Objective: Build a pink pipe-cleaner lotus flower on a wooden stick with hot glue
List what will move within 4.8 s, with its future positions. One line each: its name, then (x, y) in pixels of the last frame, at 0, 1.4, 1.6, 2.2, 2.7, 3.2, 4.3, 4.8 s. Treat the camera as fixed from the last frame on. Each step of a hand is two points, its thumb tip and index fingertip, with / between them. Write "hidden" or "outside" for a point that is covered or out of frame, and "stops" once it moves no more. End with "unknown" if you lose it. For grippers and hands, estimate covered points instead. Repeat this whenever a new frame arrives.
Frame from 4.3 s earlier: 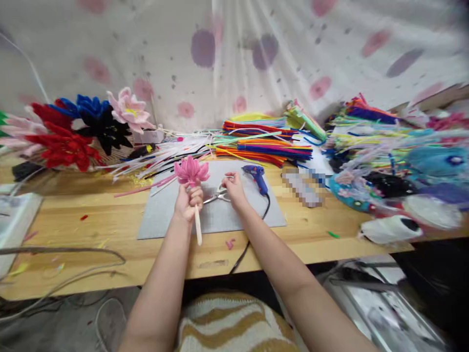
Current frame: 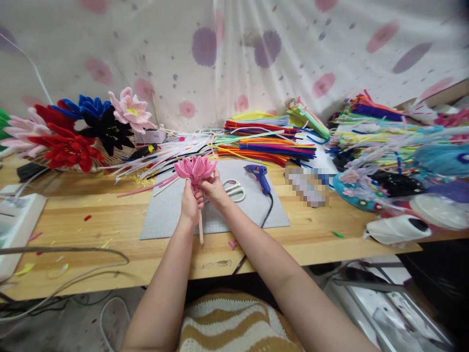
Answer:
pink pipe-cleaner lotus on a wooden stick: (196, 175) (195, 178) (194, 179) (182, 177) (196, 170) (194, 172) (188, 175) (195, 171)
left hand: (189, 177)/(200, 188) (196, 183)/(195, 194) (195, 183)/(194, 194) (181, 182)/(185, 180) (197, 181)/(192, 181) (192, 179)/(187, 174) (193, 181)/(196, 184) (192, 192)/(193, 195)
right hand: (197, 182)/(207, 166) (197, 184)/(211, 162) (195, 185)/(211, 163) (217, 175)/(222, 167) (219, 177)/(222, 171) (222, 180)/(226, 174) (199, 196)/(199, 198) (206, 186)/(206, 190)

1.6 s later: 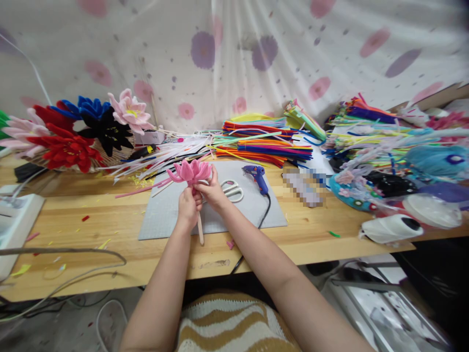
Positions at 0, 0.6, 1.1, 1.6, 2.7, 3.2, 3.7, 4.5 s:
pink pipe-cleaner lotus on a wooden stick: (192, 179) (180, 177) (195, 171) (193, 172) (187, 176) (194, 171) (188, 179) (172, 181)
left hand: (193, 183)/(193, 194) (179, 182)/(184, 180) (195, 181)/(190, 181) (190, 180)/(186, 174) (191, 182)/(195, 184) (190, 192)/(192, 195) (197, 188)/(197, 190) (187, 185)/(182, 188)
right hand: (194, 185)/(209, 163) (216, 176)/(220, 168) (217, 178)/(220, 171) (220, 181)/(224, 175) (198, 196)/(197, 198) (204, 186)/(204, 190) (203, 193)/(203, 197) (189, 195)/(192, 197)

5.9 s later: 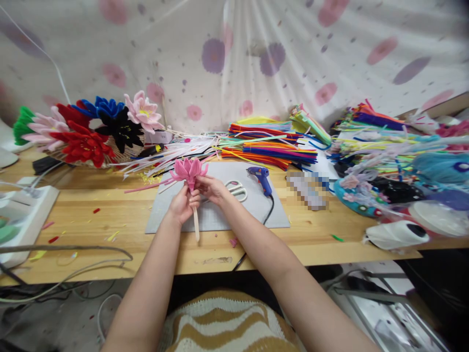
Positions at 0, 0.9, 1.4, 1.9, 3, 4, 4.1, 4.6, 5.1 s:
pink pipe-cleaner lotus on a wooden stick: (191, 177) (196, 175) (197, 175) (194, 176) (185, 177) (187, 177) (189, 176) (158, 177) (145, 172)
left hand: (190, 181)/(197, 184) (197, 182)/(203, 182) (198, 181)/(204, 184) (195, 182)/(199, 185) (187, 180)/(190, 183) (188, 182)/(194, 185) (190, 182)/(195, 186) (162, 181)/(166, 183) (149, 177)/(153, 179)
right hand: (196, 176)/(198, 179) (228, 190)/(226, 185) (224, 192)/(222, 188) (224, 192)/(222, 189) (246, 195)/(242, 192) (259, 183)/(269, 181) (254, 182)/(262, 177) (252, 179)/(262, 174) (220, 183)/(222, 184)

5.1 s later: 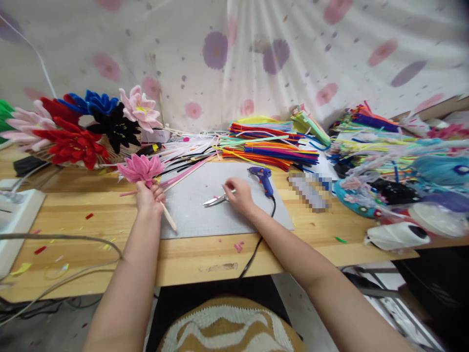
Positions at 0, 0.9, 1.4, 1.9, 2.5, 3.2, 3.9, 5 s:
pink pipe-cleaner lotus on a wooden stick: (144, 175) (145, 190) (143, 187) (143, 180) (193, 181) (192, 183) stops
blue hot glue gun: (262, 177) (262, 177) (262, 177) (262, 177) (262, 175) (239, 174) (220, 184) (219, 184)
pink pipe cleaner: (181, 173) (176, 178) (192, 173) (197, 169) (211, 180) stops
left hand: (148, 179)/(153, 182) (147, 193)/(154, 198) (150, 192)/(157, 196) (152, 187)/(159, 190) (193, 186)/(197, 191) (200, 189)/(194, 196) stops
right hand: (224, 186)/(225, 187) (191, 166)/(188, 167) (218, 184)/(214, 176) (224, 175)/(223, 174) (263, 177)/(277, 166) (236, 182)/(236, 186) (215, 191)/(217, 191) (214, 192)/(217, 192)

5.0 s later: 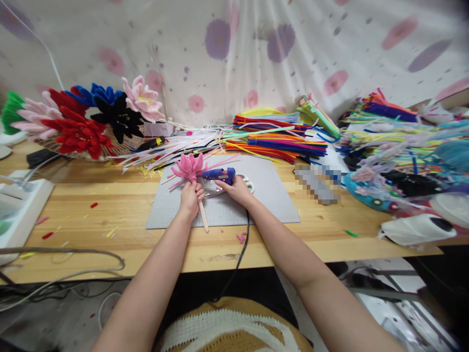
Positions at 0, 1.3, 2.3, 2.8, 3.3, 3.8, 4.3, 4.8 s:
pink pipe-cleaner lotus on a wooden stick: (191, 174) (190, 174) (189, 173) (189, 173) (189, 173) (162, 166) (159, 168) (145, 173)
blue hot glue gun: (221, 175) (221, 174) (220, 175) (221, 174) (227, 172) (264, 166) stops
left hand: (199, 178)/(194, 185) (198, 177)/(194, 184) (197, 179)/(193, 185) (196, 178)/(193, 185) (195, 178)/(191, 185) (175, 173)/(173, 179) (171, 176)/(168, 181) (159, 179)/(156, 183)
right hand: (216, 181)/(219, 182) (216, 181)/(218, 181) (214, 181)/(216, 180) (215, 182)/(217, 180) (221, 178)/(223, 180) (259, 167)/(266, 170) (207, 174)/(205, 172) (188, 162)/(186, 164)

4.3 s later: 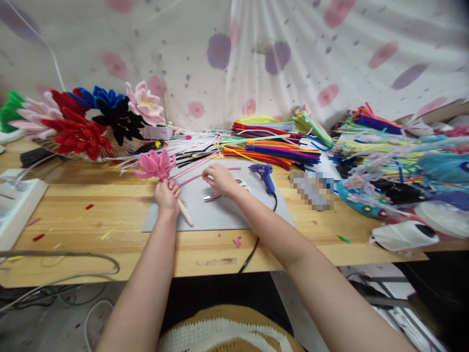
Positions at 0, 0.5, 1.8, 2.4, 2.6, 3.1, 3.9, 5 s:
pink pipe-cleaner lotus on a wooden stick: (158, 171) (144, 175) (195, 177) stops
pink pipe cleaner: (203, 175) (208, 168) (238, 201) stops
left hand: (170, 179)/(167, 184) (158, 181)/(154, 186) (200, 188)/(194, 190) (195, 180)/(196, 190) (195, 179)/(195, 189) (191, 178)/(195, 191) (194, 180)/(196, 188) (194, 185)/(201, 186)
right hand: (205, 177)/(204, 176) (187, 165)/(185, 167) (208, 183)/(209, 186) (207, 184)/(208, 187) (207, 184)/(208, 187) (207, 184)/(207, 187) (206, 184)/(207, 186) (210, 181)/(210, 184)

